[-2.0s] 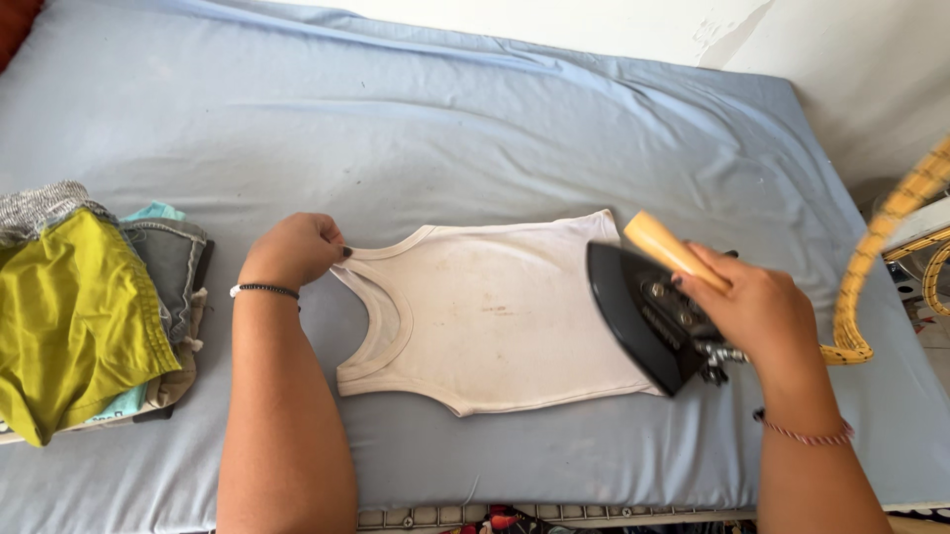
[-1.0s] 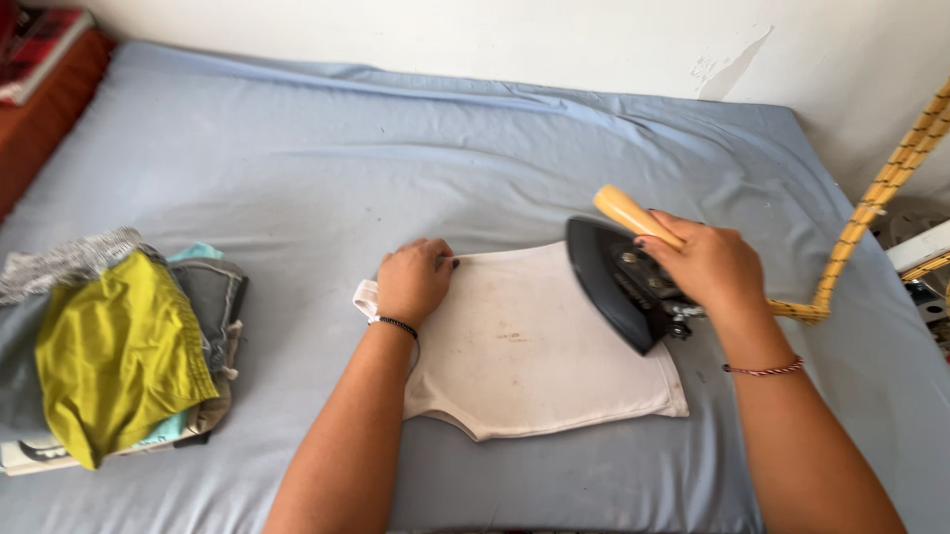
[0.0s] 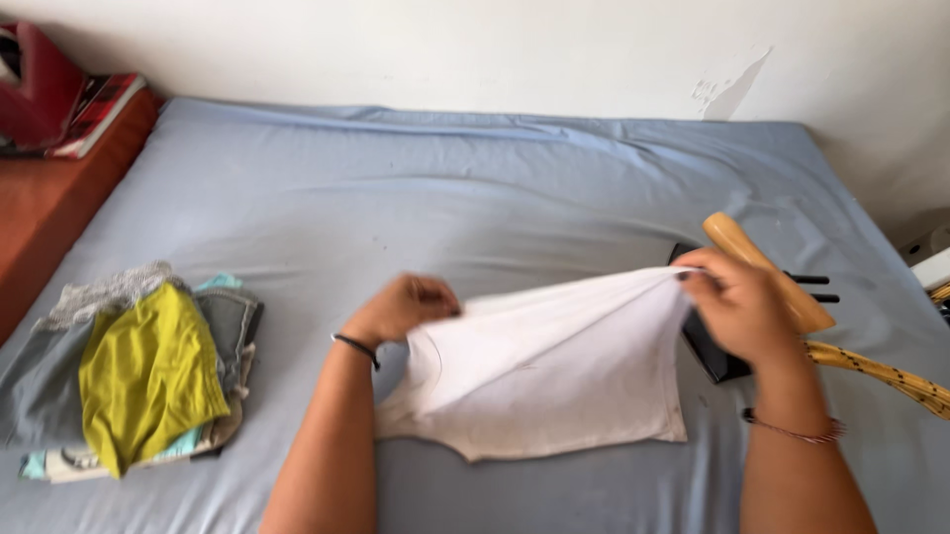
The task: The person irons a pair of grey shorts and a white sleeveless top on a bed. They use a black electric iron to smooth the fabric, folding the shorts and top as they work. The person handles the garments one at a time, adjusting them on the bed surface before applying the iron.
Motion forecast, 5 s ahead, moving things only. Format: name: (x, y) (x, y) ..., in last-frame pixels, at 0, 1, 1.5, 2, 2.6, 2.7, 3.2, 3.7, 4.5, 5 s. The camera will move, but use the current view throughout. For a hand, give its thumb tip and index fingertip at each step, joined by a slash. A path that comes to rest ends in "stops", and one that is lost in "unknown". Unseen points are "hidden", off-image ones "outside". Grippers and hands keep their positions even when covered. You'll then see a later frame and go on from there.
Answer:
white sleeveless top: (542, 368) (527, 317) (525, 361) (521, 362) (534, 372) stops
left hand: (456, 302)/(458, 303) (421, 367)/(433, 368) (406, 285)/(388, 291) (397, 294)/(388, 284) (460, 286)/(457, 284) (467, 300)/(460, 282) (486, 458)/(475, 463) (483, 280)/(467, 270) (475, 288)/(465, 287) (473, 287)/(464, 288)
right hand: (686, 282)/(679, 271) (656, 367)/(645, 359) (628, 295)/(623, 276) (575, 323)/(590, 274) (572, 330)/(595, 278) (577, 322)/(603, 272) (557, 350)/(557, 298) (557, 349)/(559, 294) (761, 300)/(794, 247) (763, 297)/(773, 251)

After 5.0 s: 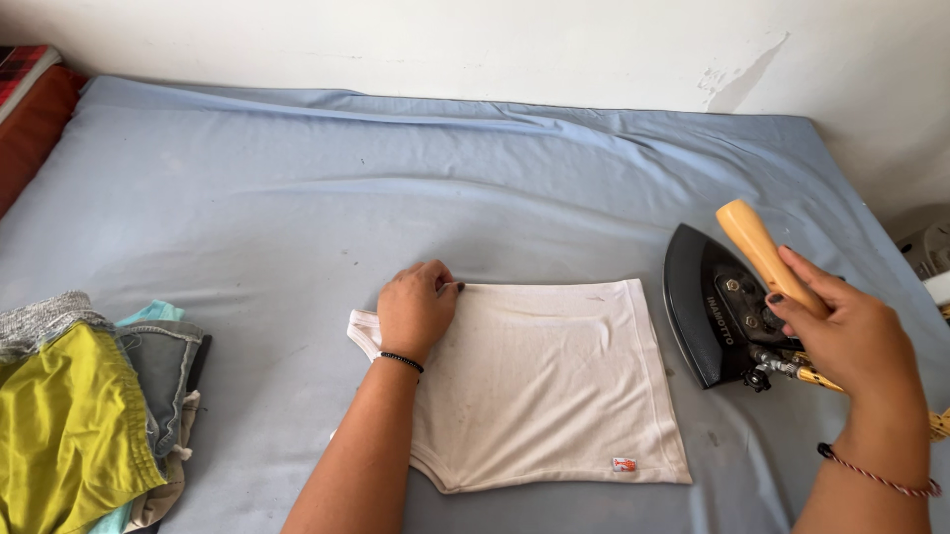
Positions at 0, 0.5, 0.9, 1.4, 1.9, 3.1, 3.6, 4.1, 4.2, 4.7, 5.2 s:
black iron with wooden handle: (735, 300) (626, 362) (621, 389) (614, 382) (591, 342) (585, 400) (612, 357) (555, 352) (539, 334) (551, 436) (608, 396)
left hand: (455, 284)/(445, 286) (451, 283)/(443, 284) (453, 284)/(444, 286) (450, 281)/(442, 283) (451, 280)/(443, 281) (452, 278)/(443, 280) (452, 280)/(444, 282) (448, 281)/(450, 273) (446, 277)/(449, 271) stops
right hand: (773, 303)/(785, 252) (670, 370)/(657, 318) (675, 386)/(650, 336) (665, 377)/(636, 335) (620, 329)/(616, 280) (626, 394)/(602, 347) (640, 351)/(627, 305) (571, 329)/(571, 290) (550, 308)/(553, 270) (591, 433)/(562, 380) (646, 388)/(641, 332)

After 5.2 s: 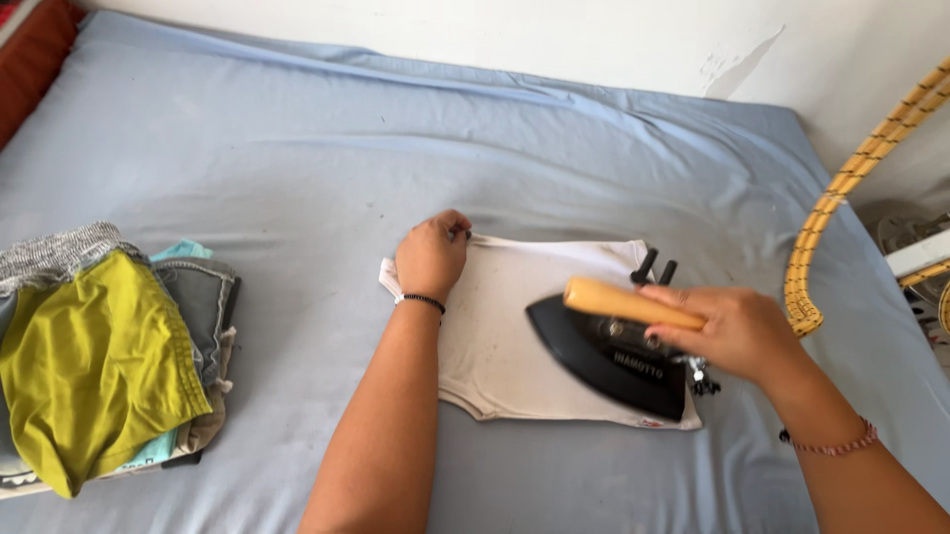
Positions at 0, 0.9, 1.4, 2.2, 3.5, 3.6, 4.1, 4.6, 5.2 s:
black iron with wooden handle: (616, 344) (650, 404) (653, 295) (600, 314) (517, 317) (502, 309) (474, 308) (497, 346) (502, 342)
left hand: (461, 233)/(464, 228) (466, 233)/(468, 230) (464, 231)/(469, 227) (461, 227)/(467, 221) (387, 256)/(380, 251) (384, 250)/(381, 249) stops
right hand: (649, 337)/(645, 287) (703, 416)/(678, 363) (687, 281)/(690, 242) (630, 299)/(626, 259) (546, 295)/(535, 254) (525, 282)/(513, 243) (508, 287)/(486, 249) (532, 334)/(504, 295) (532, 325)/(519, 280)

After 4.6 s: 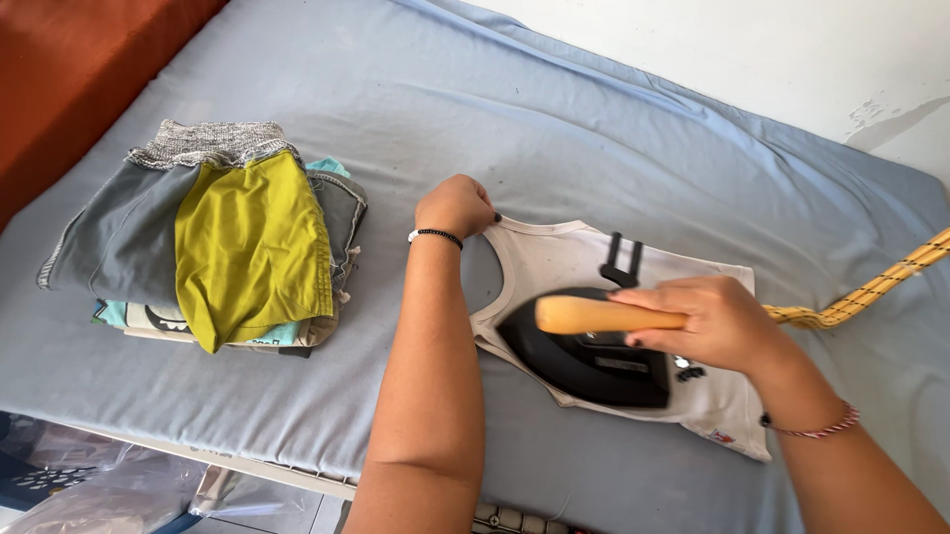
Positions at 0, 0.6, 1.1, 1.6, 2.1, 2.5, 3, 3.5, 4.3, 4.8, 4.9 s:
black iron with wooden handle: (589, 344) (594, 342) (609, 273) (666, 370) (711, 307) (717, 398) (738, 357) (726, 371) (714, 315) (695, 402) (690, 401)
left hand: (485, 220)/(485, 220) (482, 219)/(484, 219) (482, 216)/(481, 219) (569, 208)/(568, 191) (573, 239)/(579, 237) (573, 241)/(576, 242) (572, 242)/(577, 238) (570, 239)/(575, 238) (574, 238)/(577, 240) stops
right hand: (629, 343)/(613, 297) (631, 334)/(629, 286) (635, 258)/(642, 215) (705, 372)/(703, 322) (746, 297)/(762, 259) (759, 410)/(754, 356) (775, 354)/(793, 317) (772, 382)/(770, 332) (754, 304)/(770, 268) (745, 419)/(733, 367) (735, 414)/(731, 363)

